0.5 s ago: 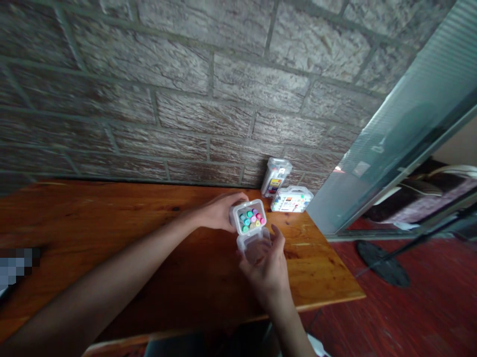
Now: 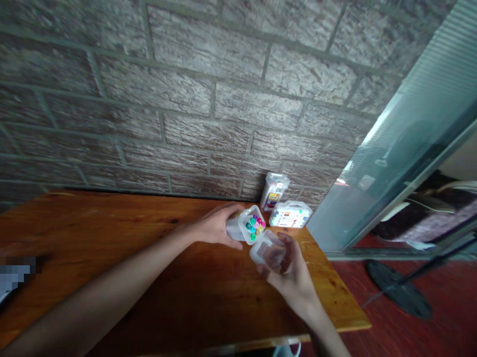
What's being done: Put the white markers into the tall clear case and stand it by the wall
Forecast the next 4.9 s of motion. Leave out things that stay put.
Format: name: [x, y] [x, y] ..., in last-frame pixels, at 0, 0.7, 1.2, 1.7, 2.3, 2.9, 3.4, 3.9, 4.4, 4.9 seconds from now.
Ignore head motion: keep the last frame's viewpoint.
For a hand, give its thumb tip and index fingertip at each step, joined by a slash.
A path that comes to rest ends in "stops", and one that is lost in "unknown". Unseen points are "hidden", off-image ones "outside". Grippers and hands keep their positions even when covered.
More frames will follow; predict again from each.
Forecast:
tall clear marker case with hinged lid: [246, 226] [238, 204] [233, 217] [234, 228] [234, 238] [238, 248] [240, 251] [243, 250] [246, 248] [247, 249]
left hand: [244, 250]/[248, 216] [244, 225]/[235, 200] [241, 235]/[232, 208] [240, 242]/[236, 215] [244, 251]/[244, 219] [254, 267]/[252, 225] [258, 265]/[252, 226] [261, 269]/[251, 227] stops
right hand: [260, 263]/[276, 238] [267, 221]/[272, 199] [270, 226]/[265, 206] [277, 222]/[267, 203] [278, 218]/[265, 203] [275, 223]/[268, 203] [269, 229]/[265, 206] [268, 237]/[265, 211] [261, 249]/[261, 217] [257, 248]/[260, 220]

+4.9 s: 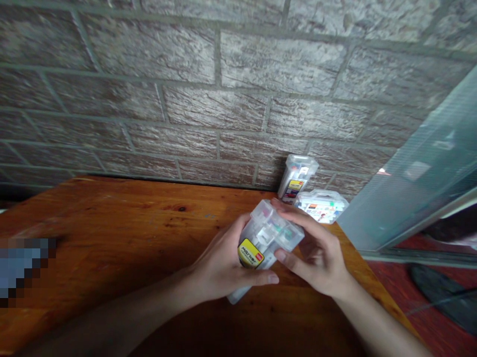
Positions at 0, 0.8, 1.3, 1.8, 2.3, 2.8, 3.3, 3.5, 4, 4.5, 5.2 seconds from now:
tall clear marker case with hinged lid: [259, 251] [267, 272] [273, 281] [271, 280] [268, 281] [269, 282] [274, 269] [269, 255] [247, 233] [250, 244] [251, 241]
left hand: [282, 282]/[265, 220] [276, 260]/[264, 232] [275, 274]/[261, 208] [277, 266]/[264, 220] [275, 263]/[262, 219] [276, 266]/[262, 218] [274, 279]/[267, 218] [264, 271]/[258, 213] [248, 239]/[239, 191] [255, 248]/[243, 191] [257, 250]/[241, 193]
right hand: [273, 251]/[278, 214] [285, 251]/[283, 218] [288, 262]/[282, 231] [277, 259]/[274, 222] [275, 255]/[277, 231] [284, 255]/[287, 235] [284, 248]/[288, 208] [282, 248]/[279, 201] [251, 215]/[255, 188] [265, 227]/[265, 195] [261, 249]/[262, 202]

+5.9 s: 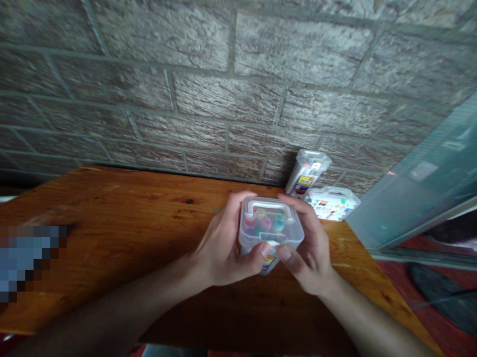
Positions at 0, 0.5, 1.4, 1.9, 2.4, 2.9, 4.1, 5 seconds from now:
left hand: [275, 248]/[258, 200] [276, 253]/[261, 201] [275, 254]/[262, 200] [275, 255]/[261, 199] [273, 256]/[260, 199] [275, 254]/[259, 199] [277, 252]/[263, 203] [280, 251]/[267, 207]
right hand: [275, 248]/[281, 201] [270, 248]/[281, 203] [271, 253]/[282, 204] [272, 255]/[282, 205] [269, 255]/[282, 205] [269, 255]/[282, 204] [271, 253]/[282, 205] [276, 251]/[282, 204]

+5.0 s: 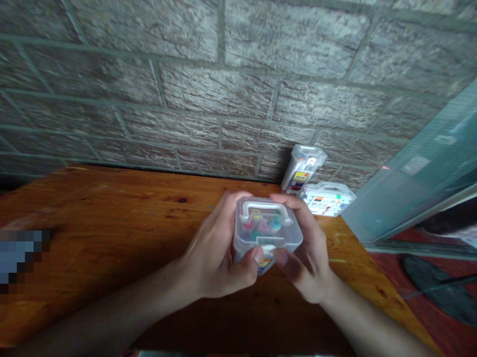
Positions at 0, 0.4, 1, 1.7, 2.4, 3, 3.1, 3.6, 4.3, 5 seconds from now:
tall clear marker case with hinged lid: [265, 238] [266, 239] [265, 240] [265, 240] [262, 243] [258, 260] [258, 260] [257, 258] [261, 267] [257, 270]
left hand: [273, 252]/[260, 205] [270, 253]/[259, 201] [263, 253]/[253, 196] [263, 257]/[255, 194] [261, 248]/[254, 190] [257, 228]/[253, 195] [258, 232]/[253, 195] [262, 244]/[253, 192] [266, 232]/[258, 207] [261, 221]/[257, 210]
right hand: [269, 250]/[275, 202] [262, 250]/[274, 201] [269, 251]/[271, 195] [258, 254]/[271, 191] [262, 248]/[271, 188] [263, 234]/[265, 194] [264, 237]/[266, 193] [266, 244]/[269, 191] [268, 226]/[264, 203] [264, 229]/[261, 205]

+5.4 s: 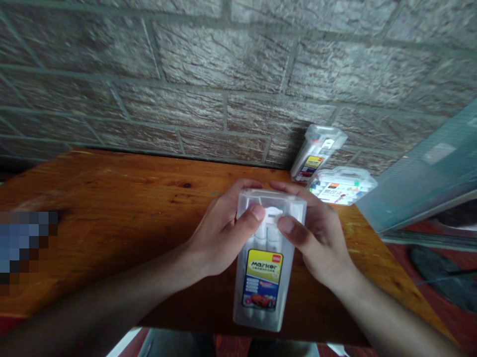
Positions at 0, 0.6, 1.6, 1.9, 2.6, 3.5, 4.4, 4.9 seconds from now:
left hand: [266, 205]/[268, 196] [278, 230]/[269, 189] [280, 239]/[272, 183] [282, 234]/[270, 186] [277, 238]/[271, 179] [270, 231]/[271, 179] [269, 231]/[270, 179] [263, 224]/[266, 179]
right hand: [271, 219]/[272, 189] [266, 228]/[274, 190] [278, 236]/[277, 186] [275, 235]/[278, 186] [274, 235]/[276, 185] [265, 240]/[278, 182] [252, 249]/[277, 186] [266, 249]/[275, 177]

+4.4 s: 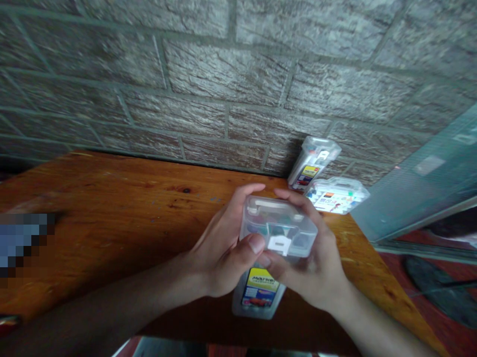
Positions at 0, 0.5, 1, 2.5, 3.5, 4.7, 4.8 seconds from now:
tall clear marker case with hinged lid: [269, 259] [265, 258] [268, 258] [267, 259] [269, 252] [256, 236] [254, 234]
left hand: [267, 238]/[269, 188] [262, 231]/[265, 188] [269, 234]/[267, 189] [282, 241]/[271, 203] [276, 238]/[267, 194] [251, 201]/[248, 175] [248, 196]/[247, 176]
right hand: [250, 256]/[276, 195] [264, 255]/[273, 187] [249, 256]/[275, 194] [270, 247]/[274, 200] [273, 248]/[282, 194] [258, 232]/[262, 193] [256, 236]/[253, 203]

